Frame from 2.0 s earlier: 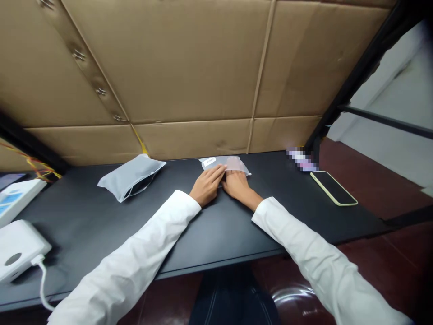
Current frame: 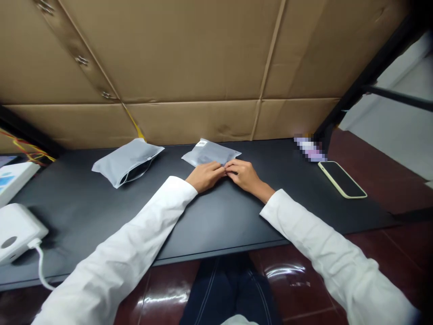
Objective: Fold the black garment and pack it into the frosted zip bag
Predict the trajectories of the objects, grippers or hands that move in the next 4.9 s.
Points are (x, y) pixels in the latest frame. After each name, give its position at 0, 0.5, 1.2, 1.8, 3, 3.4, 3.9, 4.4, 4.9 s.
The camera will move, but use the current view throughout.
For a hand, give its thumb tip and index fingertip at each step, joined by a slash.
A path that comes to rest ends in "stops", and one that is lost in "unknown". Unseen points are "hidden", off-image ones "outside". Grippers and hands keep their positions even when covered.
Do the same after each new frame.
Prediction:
black garment: hidden hidden hidden hidden hidden hidden (234, 165) (226, 169) (221, 167)
frosted zip bag with white label: (211, 154) (225, 148) (223, 152) (223, 152) (225, 158) (227, 158) (227, 158) (221, 159) (216, 153)
left hand: (225, 174)/(224, 173) (200, 157)/(202, 160) (199, 168)/(196, 156) (200, 165)/(200, 159) (221, 178)/(215, 188) (219, 176)/(213, 185) (220, 177)/(221, 166) (221, 175)/(224, 162) (209, 167)/(217, 161)
right hand: (226, 171)/(222, 173) (247, 149)/(248, 152) (251, 159)/(248, 151) (251, 158)/(249, 151) (248, 159)/(247, 162) (258, 154)/(257, 156) (251, 158)/(250, 156) (238, 166)/(236, 163) (237, 160)/(235, 159)

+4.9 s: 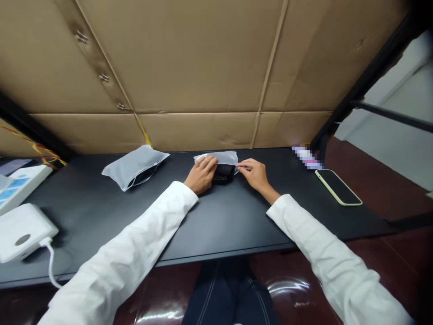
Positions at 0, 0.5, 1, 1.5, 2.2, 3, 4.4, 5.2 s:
black garment: (223, 173) (232, 186) (251, 215) (241, 195) (222, 190) (220, 194) stops
left hand: (212, 172)/(220, 167) (215, 181)/(224, 178) (237, 209)/(239, 209) (244, 210)/(240, 186) (198, 174)/(206, 170) (196, 195)/(192, 184) (197, 186)/(189, 186) (186, 199)/(177, 191)
right hand: (238, 166)/(236, 165) (241, 168)/(240, 165) (249, 164)/(247, 162) (248, 161)/(250, 164) (242, 197)/(234, 179) (255, 179)/(257, 174) (246, 173)/(246, 168) (249, 177)/(252, 174)

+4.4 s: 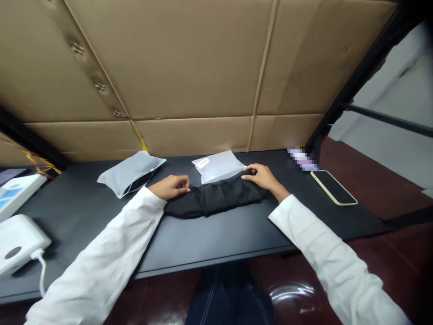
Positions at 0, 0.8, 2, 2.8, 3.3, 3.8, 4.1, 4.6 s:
black garment: (216, 197) (215, 200) (219, 217) (213, 210) (214, 207) (224, 224) (236, 226) (260, 161)
frosted zip bag with white label: (219, 167) (219, 167) (219, 167) (219, 167) (219, 167) (219, 167) (219, 167) (228, 163)
left hand: (194, 191)/(186, 191) (183, 205)/(173, 197) (214, 229)/(214, 234) (197, 191)/(208, 191) (202, 197)/(202, 196) (213, 209)/(211, 207) (223, 205)/(222, 204) (222, 176)/(219, 171)
right hand: (242, 177)/(243, 171) (246, 180)/(248, 177) (236, 217)/(233, 210) (220, 195)/(225, 194) (221, 192)/(224, 190) (220, 206)/(217, 196) (233, 229)/(226, 210) (266, 148)/(263, 153)

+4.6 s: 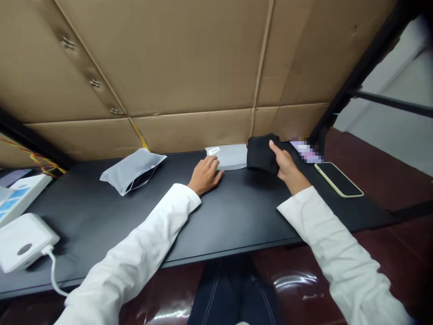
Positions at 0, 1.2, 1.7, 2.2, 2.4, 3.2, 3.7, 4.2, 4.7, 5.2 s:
black garment: (262, 154) (231, 188) (234, 178) (238, 167) (240, 162) hidden hidden hidden hidden hidden
frosted zip bag with white label: (228, 157) (238, 162) (231, 157) (236, 158) (232, 157) (228, 159) (223, 158) (218, 158) (228, 155) (221, 154)
left hand: (223, 171)/(220, 165) (223, 173)/(231, 167) (219, 175)/(236, 161) (232, 178)/(246, 166) (224, 173)/(237, 162) (215, 168)/(221, 169) (208, 168)/(213, 169) (233, 178)/(231, 177) (219, 165)/(220, 167) (201, 167)/(198, 161)
right hand: (268, 141)/(265, 146) (239, 194)/(226, 186) (242, 173)/(231, 166) (232, 174)/(232, 168) (233, 178)/(225, 171) (238, 174)/(235, 164) (239, 177)/(230, 176) (235, 175)/(232, 178) (242, 161)/(241, 163) (246, 159)/(244, 157)

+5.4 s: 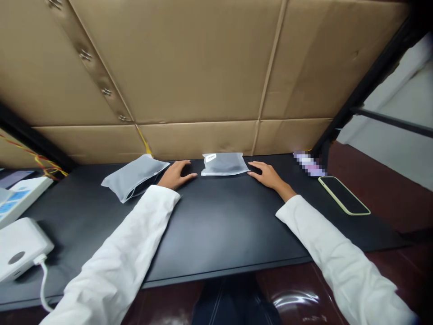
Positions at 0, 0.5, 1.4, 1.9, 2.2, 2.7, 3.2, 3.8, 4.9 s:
frosted zip bag with white label: (224, 163) (224, 163) (224, 163) (224, 163) (224, 163) (229, 165) (235, 170) (233, 168) (231, 167)
left hand: (197, 175)/(193, 164) (196, 173)/(193, 166) (196, 173)/(195, 167) (196, 173)/(195, 167) (201, 175)/(202, 171) (210, 178)/(209, 182) (225, 190)/(224, 194) (219, 183)/(219, 189) (214, 179)/(214, 181)
right hand: (249, 173)/(248, 164) (249, 173)/(247, 166) (250, 173)/(246, 167) (250, 173)/(247, 167) (250, 173)/(246, 167) (248, 173)/(248, 164) (230, 189)/(229, 190) (250, 173)/(251, 173) (257, 168)/(258, 169)

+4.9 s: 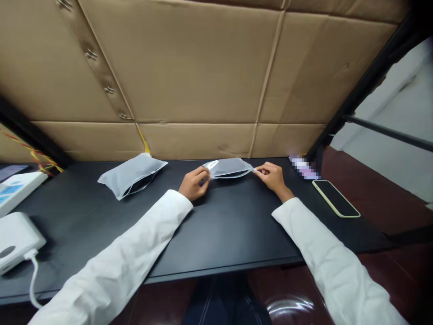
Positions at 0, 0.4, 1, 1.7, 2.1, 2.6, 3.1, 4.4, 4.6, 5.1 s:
black garment: (231, 174) (226, 182) (230, 184) (234, 188) (242, 183) (251, 175) (233, 190) (230, 190) stops
frosted zip bag with white label: (229, 168) (226, 173) (226, 174) (227, 172) (226, 172) (224, 173) (220, 166) stops
left hand: (211, 179)/(211, 181) (213, 179)/(211, 182) (222, 186)/(222, 190) (222, 186)/(224, 186) (223, 189)/(224, 188) (219, 187)/(224, 184) (210, 177)/(211, 176) (203, 204)/(201, 200) (196, 203)/(199, 200) (195, 204)/(197, 205)
right hand: (254, 170)/(255, 171) (243, 177)/(245, 179) (227, 187)/(220, 178) (242, 184)/(245, 185) (255, 176)/(259, 178) (266, 162)/(269, 165) (242, 177)/(243, 169) (259, 183)/(256, 170) (260, 184)/(260, 178) (261, 200)/(254, 189)

